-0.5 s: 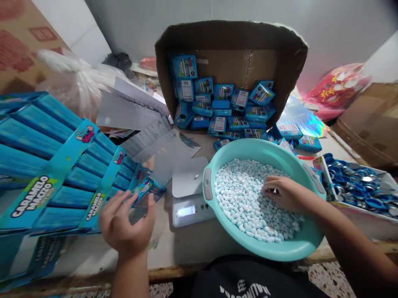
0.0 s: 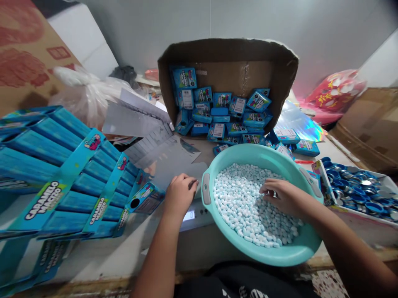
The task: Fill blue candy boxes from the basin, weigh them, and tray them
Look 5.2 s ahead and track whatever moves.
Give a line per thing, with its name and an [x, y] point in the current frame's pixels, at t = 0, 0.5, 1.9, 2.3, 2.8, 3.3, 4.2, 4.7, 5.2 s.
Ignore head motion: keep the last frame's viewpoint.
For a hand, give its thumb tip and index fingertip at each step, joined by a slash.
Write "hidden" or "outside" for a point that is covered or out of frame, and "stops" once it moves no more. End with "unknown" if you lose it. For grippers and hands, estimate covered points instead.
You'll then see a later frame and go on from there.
few loose candies: [195, 180] [195, 180] [186, 176] hidden hidden hidden hidden [183, 178] [183, 178]
left hand: [196, 182]/[197, 181] [185, 176]/[183, 173] [185, 179]/[185, 174] [186, 178]/[185, 171] [183, 177]/[184, 170] [185, 169]/[190, 162] [166, 166]/[167, 156] [163, 165]/[161, 157] [162, 171]/[159, 165]
right hand: [265, 195]/[261, 197] [264, 195]/[263, 198] [264, 193]/[263, 196] [264, 193]/[263, 196] [264, 193]/[263, 197] [264, 193]/[263, 197] [183, 172]/[180, 174] [183, 171]/[182, 173] [252, 179]/[251, 177]

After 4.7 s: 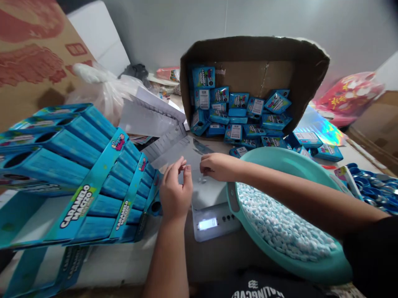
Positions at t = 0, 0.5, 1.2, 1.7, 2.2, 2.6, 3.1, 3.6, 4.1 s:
left hand: [189, 167]/[185, 158] [185, 172]/[180, 166] [190, 182]/[186, 175] [203, 179]/[207, 173] [205, 183]/[207, 176] [202, 184]/[206, 178] [201, 184]/[208, 182] [201, 185]/[210, 184] [199, 178]/[205, 170]
right hand: [205, 173]/[203, 176] [276, 183]/[273, 181] [279, 193]/[278, 192] [275, 196]/[277, 193] [277, 197]/[277, 195] [276, 199]/[278, 196] stops

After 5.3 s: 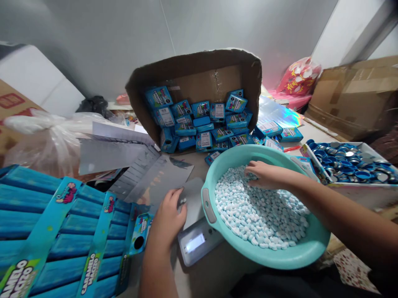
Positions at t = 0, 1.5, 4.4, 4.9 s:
blue candy box: [141, 233] [143, 229] [221, 169] [225, 175]
handful of blue and white candies: hidden hidden [246, 189] [249, 165]
left hand: [183, 201]/[184, 188] [154, 232]/[134, 234] [222, 177]/[212, 168] [224, 182]/[216, 170]
right hand: [250, 183]/[246, 179] [223, 190]/[216, 194] [238, 174]/[234, 177] [245, 146]/[243, 146]

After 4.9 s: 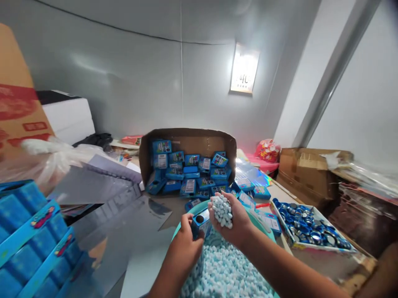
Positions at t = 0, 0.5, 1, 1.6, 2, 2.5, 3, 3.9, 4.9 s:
blue candy box: [201, 222] [209, 231] [208, 238] [206, 237] [206, 238] [206, 237] [206, 237] [205, 235] [204, 233]
handful of blue and white candies: [221, 210] [214, 196] [211, 202] [211, 203] [212, 204] [212, 203] [212, 204] [212, 206] [211, 209]
left hand: [199, 228]/[194, 216] [204, 242]/[206, 227] [210, 246]/[211, 228] [209, 244]/[208, 223] [210, 244]/[208, 227] [210, 246]/[208, 227] [209, 245]/[210, 225] [207, 241]/[206, 223] [205, 242]/[205, 223]
right hand: [220, 193]/[218, 193] [214, 182]/[213, 183] [210, 188]/[208, 189] [212, 190]/[210, 191] [212, 189]/[210, 191] [213, 188]/[212, 191] [212, 188]/[212, 192] [211, 190]/[212, 196] [209, 192]/[209, 199]

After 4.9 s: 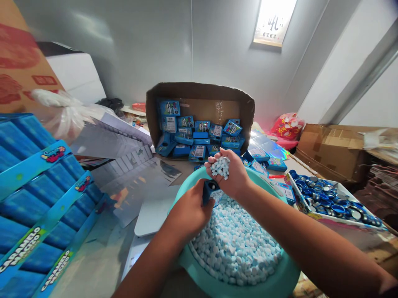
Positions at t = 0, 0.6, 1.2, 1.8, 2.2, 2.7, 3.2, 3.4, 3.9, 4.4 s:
left hand: [213, 198]/[213, 183] [212, 197]/[212, 181] [212, 198]/[214, 181] [212, 197]/[211, 181] [213, 197]/[211, 180] [212, 194]/[210, 183] [211, 193]/[209, 177] [211, 193]/[207, 174] [210, 189]/[202, 172] [211, 188]/[202, 172]
right hand: [219, 151]/[219, 156] [218, 149]/[217, 156] [215, 150]/[214, 156] [217, 146]/[212, 157] [216, 143]/[209, 159] [215, 141]/[202, 163] [219, 137]/[207, 159] [223, 135]/[210, 157] [227, 134]/[217, 156] [210, 148]/[204, 168]

